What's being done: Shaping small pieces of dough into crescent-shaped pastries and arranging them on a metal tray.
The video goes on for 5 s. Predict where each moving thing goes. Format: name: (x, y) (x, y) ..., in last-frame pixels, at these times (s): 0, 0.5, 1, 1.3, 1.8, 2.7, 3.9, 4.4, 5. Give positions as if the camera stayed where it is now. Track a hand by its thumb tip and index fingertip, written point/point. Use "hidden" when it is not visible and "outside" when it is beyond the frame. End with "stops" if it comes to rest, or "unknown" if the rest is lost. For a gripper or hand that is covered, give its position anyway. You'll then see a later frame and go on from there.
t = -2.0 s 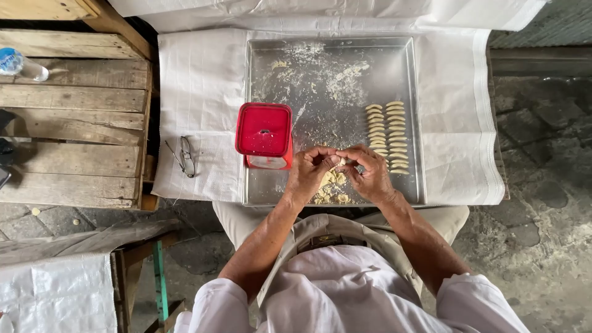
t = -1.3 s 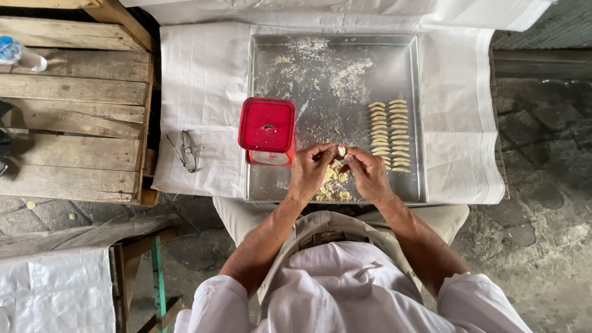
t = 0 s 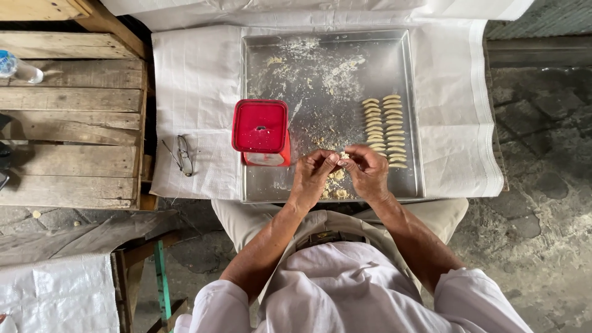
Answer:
small dough piece shaped into a crescent: (343, 156) (346, 157) (346, 157) (346, 158) (341, 160) (340, 154) (334, 164) (343, 162) (342, 144)
left hand: (338, 153)/(341, 161) (341, 152)/(347, 167) (347, 153)/(346, 168) (344, 149)/(346, 153) (343, 150)/(334, 138) (340, 151)/(341, 152) (331, 161)/(335, 163) (342, 167)/(343, 156) (339, 144)/(341, 135)
right hand: (342, 159)/(345, 152) (343, 163)/(344, 145) (350, 161)/(349, 158) (346, 158)/(351, 164) (339, 161)/(339, 158) (341, 159)/(341, 155) (332, 165)/(337, 164) (344, 161)/(338, 163) (351, 143)/(347, 141)

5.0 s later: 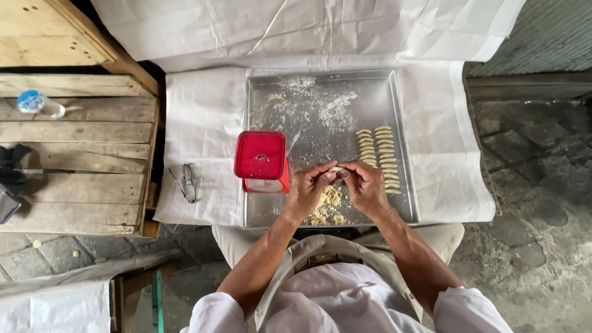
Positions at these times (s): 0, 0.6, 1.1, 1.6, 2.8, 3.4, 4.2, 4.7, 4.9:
small dough piece shaped into a crescent: (336, 170) (332, 173) (334, 176) (341, 177) (328, 167) (333, 176) (340, 178) (347, 180) (341, 173)
left hand: (332, 170)/(335, 162) (333, 179)/(329, 166) (335, 182)/(334, 169) (342, 185)/(343, 166) (322, 164)/(323, 160) (328, 177)/(330, 172) (337, 182)/(338, 173) (336, 179)/(339, 174) (329, 177)/(332, 165)
right hand: (344, 170)/(341, 168) (339, 172)/(338, 166) (342, 174)/(343, 170) (347, 176)/(345, 168) (343, 165)/(341, 155) (339, 180)/(339, 170) (348, 180)/(347, 175) (345, 177)/(344, 170) (345, 175)/(344, 162)

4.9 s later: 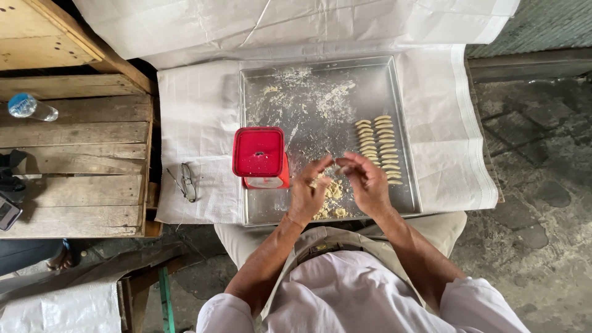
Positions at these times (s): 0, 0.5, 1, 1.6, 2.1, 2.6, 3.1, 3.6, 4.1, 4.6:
small dough piece shaped into a crescent: (340, 167) hidden hidden (312, 167) (334, 164) (394, 157) (390, 186) (393, 185) stops
left hand: (329, 172)/(332, 160) (314, 154)/(338, 128) (299, 179)/(296, 135) (278, 145)/(315, 116) (324, 158)/(333, 148) (320, 166)/(327, 161) (320, 177)/(325, 172) (315, 180)/(319, 176) (320, 198)/(317, 184) (309, 198)/(319, 186)
right hand: (345, 169)/(343, 156) (329, 141)/(348, 97) (333, 132)/(342, 94) (322, 170)/(323, 165) (346, 164)/(342, 162) (387, 161)/(387, 161) (381, 190)/(382, 186) (384, 187)/(385, 185) (382, 182)/(377, 177) (321, 195)/(322, 193)

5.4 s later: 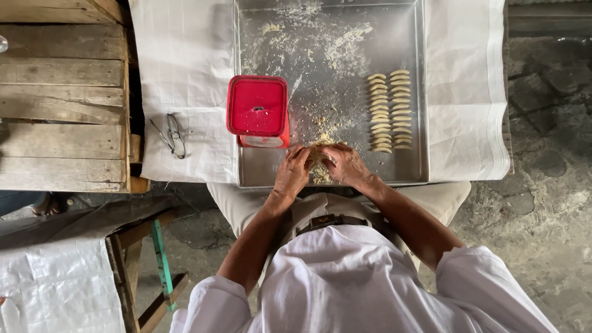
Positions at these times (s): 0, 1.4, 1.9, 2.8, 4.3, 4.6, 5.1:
small pale dough portion: hidden hidden (328, 149) (329, 136) (252, 115) stops
large crumbly dough lump: (317, 155) (325, 159) (322, 170) (322, 170) (322, 170) (311, 158) (314, 156)
left hand: (312, 159)/(313, 147) (317, 159)/(318, 144) (323, 146)/(329, 149) (324, 134)/(330, 124) (250, 143)/(255, 131) (303, 159)/(303, 155) (314, 160)/(311, 157)
right hand: (321, 158)/(318, 155) (334, 138)/(336, 134) (330, 149)/(329, 143) (333, 142)/(332, 136) (337, 155)/(332, 155) (326, 156)/(324, 153) (324, 157)/(320, 156)

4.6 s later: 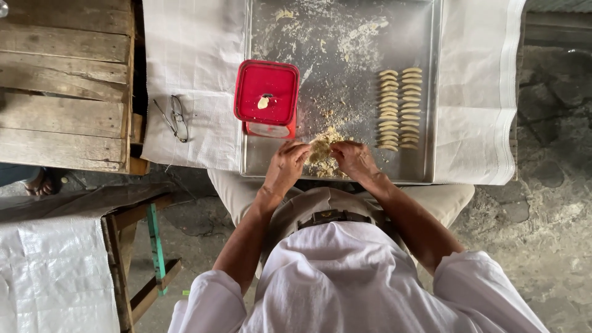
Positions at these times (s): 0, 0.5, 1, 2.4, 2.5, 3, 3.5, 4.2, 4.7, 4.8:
large crumbly dough lump: (320, 151) (322, 149) (332, 141) (327, 155) stops
left hand: (310, 152)/(310, 147) (320, 153)/(317, 150) (337, 152)/(344, 144) (240, 104)/(237, 97) (267, 107)/(254, 97) (272, 103)/(265, 99) (276, 95)/(266, 98) (274, 106)/(263, 107) (271, 102)/(267, 104) (268, 101)/(265, 101)
right hand: (332, 150)/(331, 147) (329, 151)/(326, 150) (347, 143)/(346, 141) (363, 141)/(359, 142) (361, 142)/(357, 142) stops

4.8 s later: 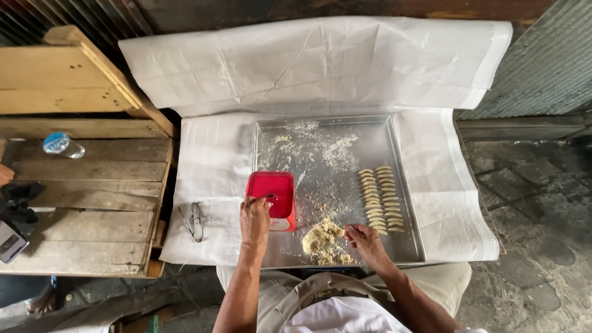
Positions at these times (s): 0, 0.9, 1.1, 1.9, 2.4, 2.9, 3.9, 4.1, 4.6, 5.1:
small pale dough portion: (267, 201) (329, 229) (335, 233) (333, 226) (337, 230) (336, 228) (339, 230) (331, 226) stops
left hand: (270, 203)/(267, 202) (333, 237)/(328, 216) (341, 239)/(334, 219) (333, 226)/(331, 212) (335, 228)/(337, 227) (339, 228)/(330, 209) (337, 235)/(339, 229) (331, 229)/(336, 229) (336, 227)/(333, 220) (328, 221)/(332, 227)
right hand: (347, 228)/(344, 230) (339, 242)/(333, 228) (342, 235)/(336, 236) (336, 236)/(331, 226) (337, 233)/(336, 224) (342, 236)/(335, 224) (342, 228)/(338, 228) (335, 227)/(333, 235) (338, 230)/(334, 228) (332, 227)/(330, 228)

